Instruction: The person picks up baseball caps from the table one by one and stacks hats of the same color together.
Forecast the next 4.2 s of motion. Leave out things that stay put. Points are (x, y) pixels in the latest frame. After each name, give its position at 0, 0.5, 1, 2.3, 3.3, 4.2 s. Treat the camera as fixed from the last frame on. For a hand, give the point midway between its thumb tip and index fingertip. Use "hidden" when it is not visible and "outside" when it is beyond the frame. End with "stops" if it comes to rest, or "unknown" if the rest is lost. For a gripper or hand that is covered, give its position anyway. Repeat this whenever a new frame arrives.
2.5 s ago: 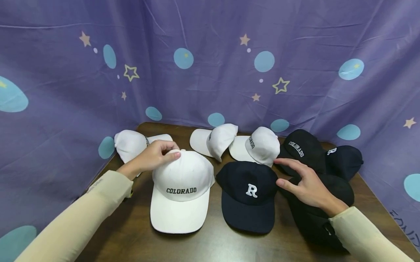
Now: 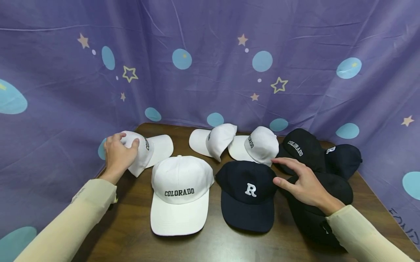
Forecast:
white COLORADO baseball cap: (142, 150) (142, 150) (143, 149) (140, 137) (142, 123) (158, 137)
left hand: (126, 137) (119, 142) (122, 143) (122, 118) (117, 102) (136, 106)

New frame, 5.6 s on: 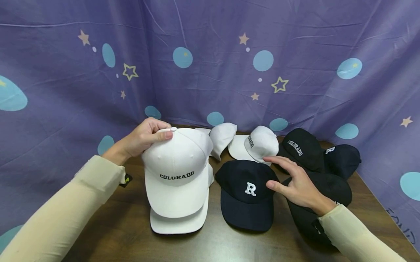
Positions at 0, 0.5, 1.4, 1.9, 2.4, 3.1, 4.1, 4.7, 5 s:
white COLORADO baseball cap: (177, 170) (178, 182) (179, 188) (182, 185) (176, 189) stops
left hand: (165, 139) (171, 152) (176, 155) (176, 154) (174, 151) (176, 148) (176, 149) (180, 149) (188, 151)
right hand: (261, 171) (260, 171) (258, 173) (260, 174) (261, 170) (271, 161) (273, 146) (269, 139) (268, 137)

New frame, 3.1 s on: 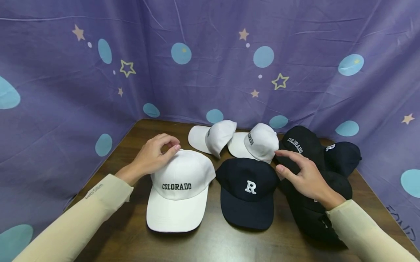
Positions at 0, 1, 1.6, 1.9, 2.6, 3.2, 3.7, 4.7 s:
left hand: (174, 147) (175, 148) (179, 148) (187, 149) (206, 151) (215, 157) (217, 160) (217, 160)
right hand: (271, 159) (273, 145) (270, 137) (268, 135) (266, 133) (268, 131) (268, 135) (260, 139)

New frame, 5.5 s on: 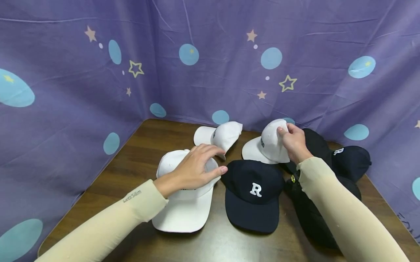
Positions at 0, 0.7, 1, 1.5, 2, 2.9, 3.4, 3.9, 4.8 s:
white COLORADO baseball cap: (268, 143) (275, 134) (275, 131) (270, 128) (259, 131) (231, 141) (218, 146) (204, 156) (189, 176)
left hand: (221, 161) (217, 159) (213, 157) (203, 153) (198, 152) (181, 146) (174, 143) (166, 139) (157, 133)
right hand: (273, 127) (282, 117) (284, 113) (280, 110) (272, 112) (244, 121) (233, 126) (218, 136) (199, 148)

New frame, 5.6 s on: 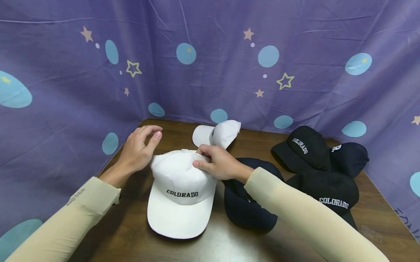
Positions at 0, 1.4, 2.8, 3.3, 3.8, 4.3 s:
left hand: (156, 131) (158, 132) (171, 134) (181, 134) (190, 136) (193, 137)
right hand: (191, 163) (174, 179) (183, 170) (205, 155) (231, 144) (259, 133)

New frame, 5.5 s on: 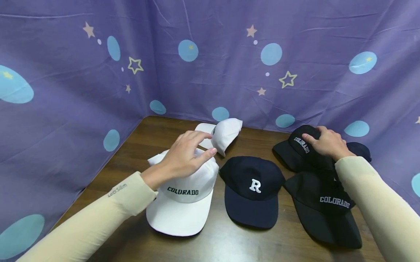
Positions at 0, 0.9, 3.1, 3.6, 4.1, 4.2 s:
black COLORADO baseball cap: (302, 148) (302, 148) hidden (301, 146) (305, 134) (305, 131)
left hand: (210, 144) (231, 158) (231, 161) (229, 160) (225, 156) (224, 155)

